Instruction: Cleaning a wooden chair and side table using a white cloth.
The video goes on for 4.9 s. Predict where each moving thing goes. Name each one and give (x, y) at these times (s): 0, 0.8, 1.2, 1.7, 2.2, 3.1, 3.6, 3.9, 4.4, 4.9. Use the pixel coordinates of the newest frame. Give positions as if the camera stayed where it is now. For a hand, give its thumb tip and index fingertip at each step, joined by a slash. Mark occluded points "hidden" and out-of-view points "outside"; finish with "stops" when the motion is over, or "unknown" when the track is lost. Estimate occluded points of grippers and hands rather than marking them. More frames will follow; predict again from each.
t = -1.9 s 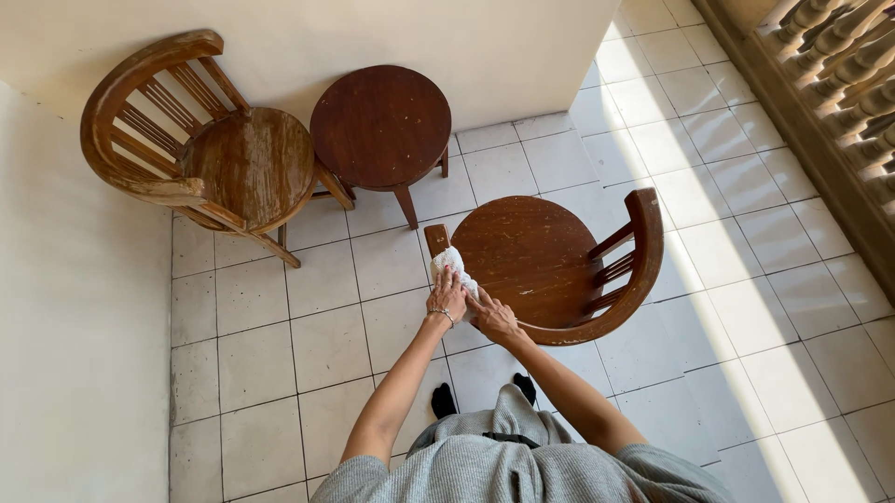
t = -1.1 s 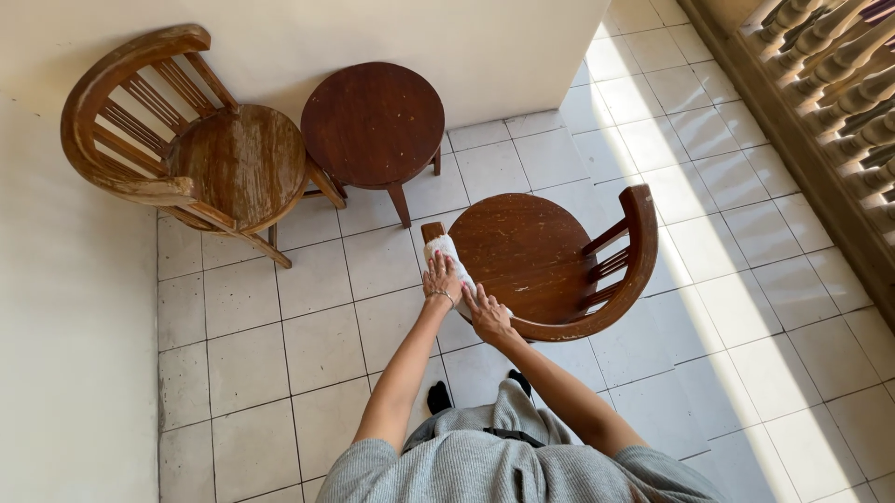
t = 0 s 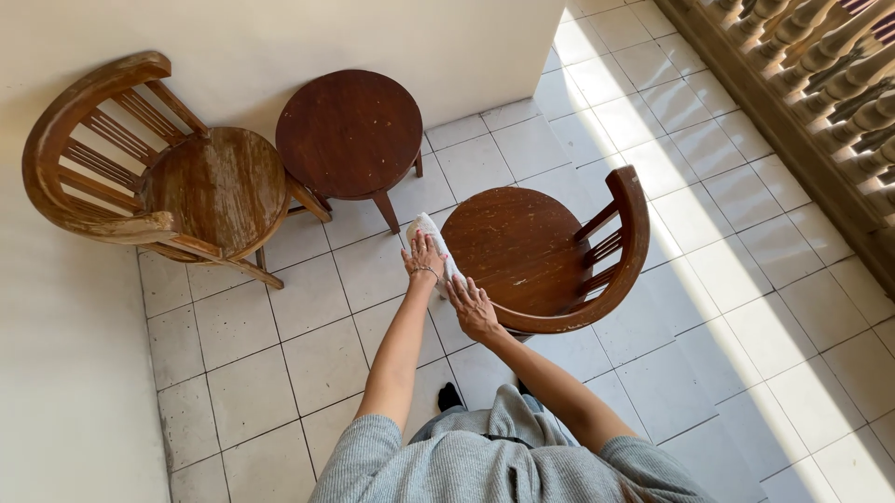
white cloth: (435, 247) (458, 280) (456, 285) (473, 305) (497, 308) (518, 322) (512, 317) (499, 330) (504, 321) (499, 325)
left hand: (448, 256)/(428, 232) (466, 274)/(451, 247) (466, 286)/(457, 256) (477, 317)/(481, 295) (492, 328)/(493, 299) (512, 346)/(499, 321) (505, 344)/(493, 321) (472, 335)/(470, 323) (497, 345)/(493, 308) (472, 348)/(472, 324)
right hand: (462, 311)/(450, 282) (474, 346)/(468, 302) (473, 351)/(471, 308) (490, 340)/(500, 314) (507, 333)/(516, 312) (525, 340)/(522, 308) (517, 343)/(509, 315) (533, 335)/(520, 317) (508, 334)/(507, 324) (499, 341)/(500, 323)

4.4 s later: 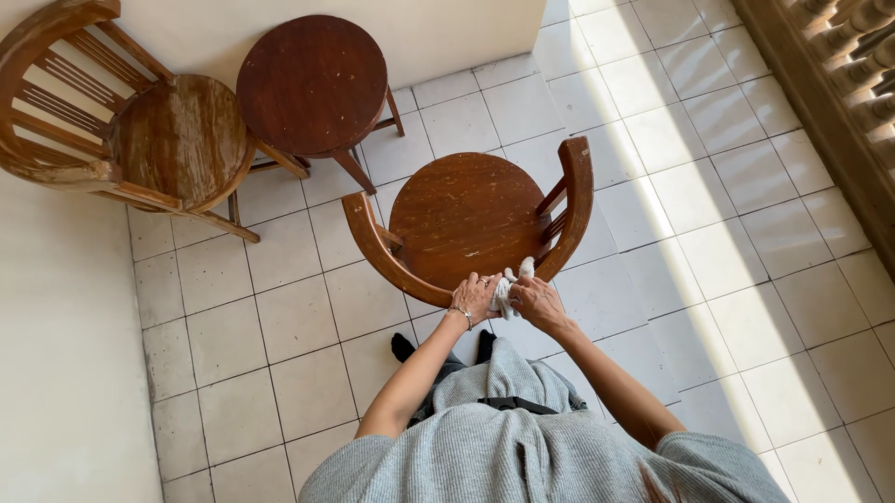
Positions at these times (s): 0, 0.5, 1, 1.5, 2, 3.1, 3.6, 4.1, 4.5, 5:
white cloth: (506, 292) (501, 298) (501, 306) (501, 311) (505, 314) (482, 271) (500, 271) (498, 265) (494, 277) (481, 280)
dark brown wooden chair with curved backrest: (475, 228) (475, 228) (475, 228) (475, 228) (475, 228) (475, 228) (475, 228) (475, 228) (475, 228) (616, 279)
left hand: (498, 316)/(495, 279) (473, 320)/(474, 297) (465, 314)/(475, 298) (476, 315)/(486, 294) (470, 311)/(490, 291) (464, 280)/(491, 263) (490, 280)/(517, 273) (485, 272)/(508, 256) (490, 283)/(509, 272) (470, 277)/(490, 272)
right hand: (509, 305)/(508, 295) (501, 314)/(503, 296) (499, 317)/(507, 289) (487, 326)/(502, 294) (487, 331)/(505, 297) (495, 338)/(500, 300) (494, 353)/(502, 314) (509, 305)/(500, 305) (523, 307)/(505, 318) (527, 322)/(514, 327)

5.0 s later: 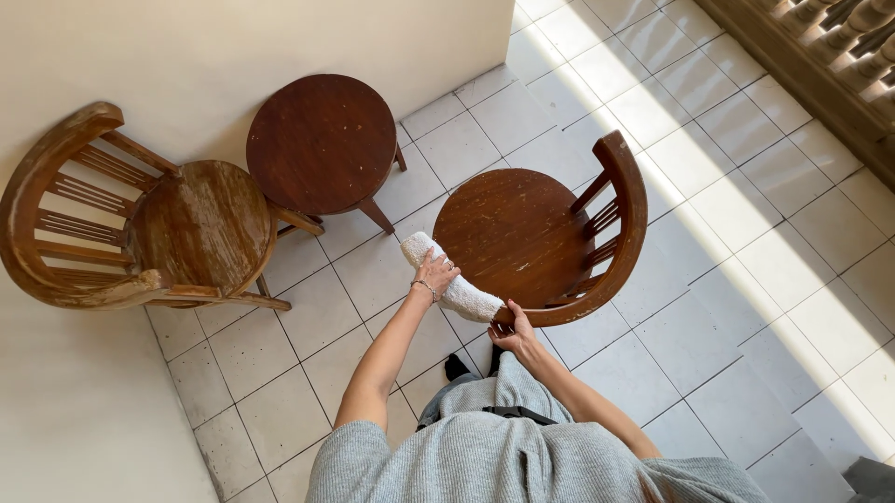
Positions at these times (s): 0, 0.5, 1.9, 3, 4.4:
white cloth: (452, 281) (465, 297) (477, 317) (474, 362) (480, 396)
dark brown wooden chair with curved backrest: (527, 243) (514, 245) (516, 240) (544, 314) (544, 314)
left hand: (440, 284)/(456, 269) (449, 312)/(463, 290) (486, 315)/(483, 305) (462, 374)/(479, 351) (489, 380)/(490, 375)
right hand: (512, 298)/(504, 308) (530, 299)/(528, 309) (479, 320)/(484, 294) (466, 383)/(487, 357) (502, 372)/(503, 371)

